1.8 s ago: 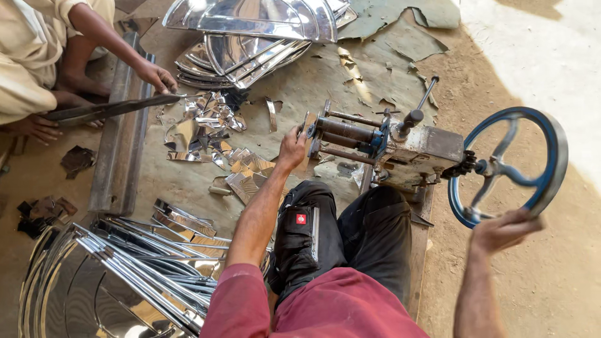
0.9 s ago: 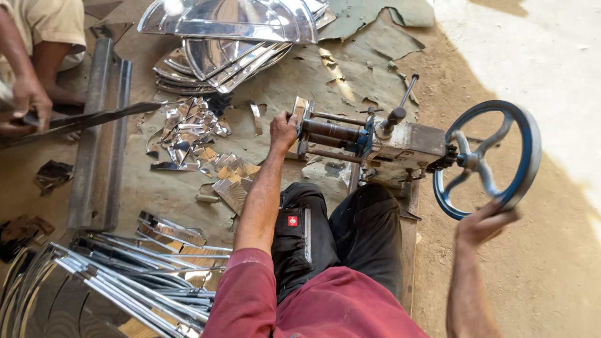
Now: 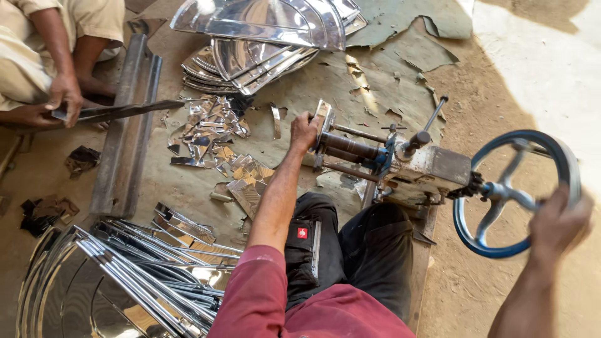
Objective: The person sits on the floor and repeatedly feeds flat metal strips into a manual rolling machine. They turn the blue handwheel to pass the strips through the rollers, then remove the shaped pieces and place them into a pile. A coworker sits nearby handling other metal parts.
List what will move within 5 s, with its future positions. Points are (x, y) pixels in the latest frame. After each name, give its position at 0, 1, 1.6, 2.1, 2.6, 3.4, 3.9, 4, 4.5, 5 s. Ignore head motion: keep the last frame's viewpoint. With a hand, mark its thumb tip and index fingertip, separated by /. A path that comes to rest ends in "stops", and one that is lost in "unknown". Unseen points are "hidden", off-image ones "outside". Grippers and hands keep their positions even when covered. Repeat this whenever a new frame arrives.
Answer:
shiny metal strip: (321, 120) (294, 163) (308, 161) (313, 139) (317, 124) (322, 114) (295, 121) (290, 139) (303, 171) (311, 147)
knobbed adjustment screw with lever bar: (424, 132) (421, 135) (426, 138) (426, 138) (426, 138) (426, 138) (426, 141) (425, 141) (420, 147) (420, 147)
left hand: (319, 115)/(315, 117) (289, 161)/(285, 147) (305, 156)/(303, 143) (313, 143)/(311, 141) (316, 125)/(311, 126) (321, 110)/(316, 115) (293, 118)/(292, 115) (288, 139)/(283, 124) (300, 169)/(300, 153) (308, 147)/(307, 138)
right hand: (557, 194)/(555, 196) (418, 140)/(445, 139) (555, 176)/(555, 192) (562, 183)/outside (508, 236)/(515, 238) (535, 233)/(536, 228) (453, 167)/(474, 156) (445, 164)/(457, 163) (525, 123)/(566, 104) (531, 232)/(531, 234)

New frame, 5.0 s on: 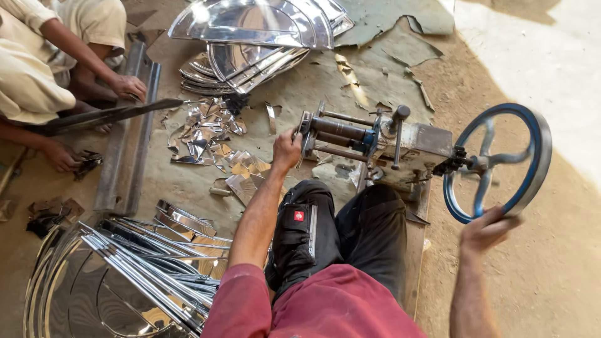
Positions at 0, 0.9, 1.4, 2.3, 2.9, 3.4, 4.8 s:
shiny metal strip: (302, 134) (309, 115) (310, 111) (295, 158) (303, 147) (305, 123) (312, 113)
left hand: (300, 133)/(298, 126) (308, 113)/(303, 117) (311, 107)/(308, 108) (289, 161)/(288, 146) (297, 153)/(296, 137) (303, 129)/(302, 119) (307, 109)/(307, 113)
right hand: (512, 198)/(513, 201) (481, 212)/(504, 216) (527, 137)/(532, 147) (334, 116)/(346, 87) (520, 127)/(530, 139) (499, 203)/(508, 208) (524, 128)/(544, 134)

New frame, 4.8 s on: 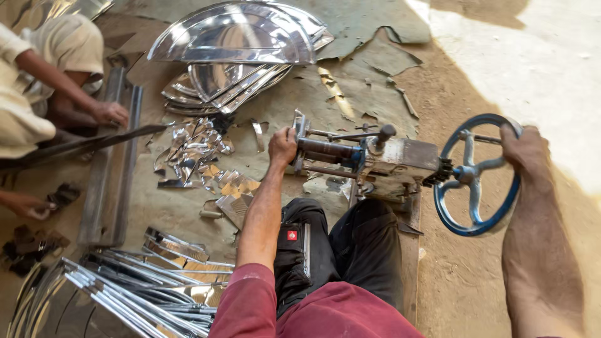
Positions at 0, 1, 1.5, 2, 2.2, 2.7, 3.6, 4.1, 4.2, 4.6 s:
blue handwheel: (477, 175) (482, 176) (471, 183) (460, 188) (476, 175) (471, 167) (471, 175) (479, 172) stops
shiny metal strip: (298, 130) (254, 147) (185, 262) (183, 238) stops
flat shiny metal strip: hidden hidden hidden hidden hidden (232, 231) (286, 172) (285, 162) (286, 151) (293, 129)
left hand: (292, 128)/(293, 131) (243, 145)/(253, 151) (194, 265)/(201, 267) (243, 222)/(234, 222) (260, 226)/(251, 208) (247, 239)/(230, 228) (283, 175)/(277, 158) (285, 162)/(282, 147) (285, 156)/(283, 142) (290, 136)/(286, 125)
right hand: (504, 137)/(522, 141) (504, 186)/(517, 185) unknown

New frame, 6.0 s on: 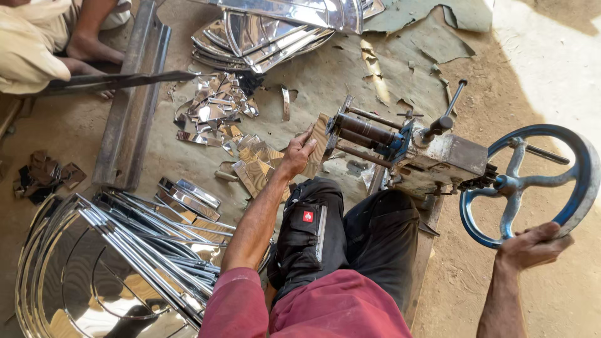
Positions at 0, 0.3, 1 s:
flat shiny metal strip: (316, 144) (316, 145) (322, 131)
left hand: (315, 139)/(313, 123) (312, 140)/(313, 127) (319, 125)/(322, 120)
right hand: (570, 216)/(561, 216) (554, 151)/(574, 163) (552, 214)/(573, 222)

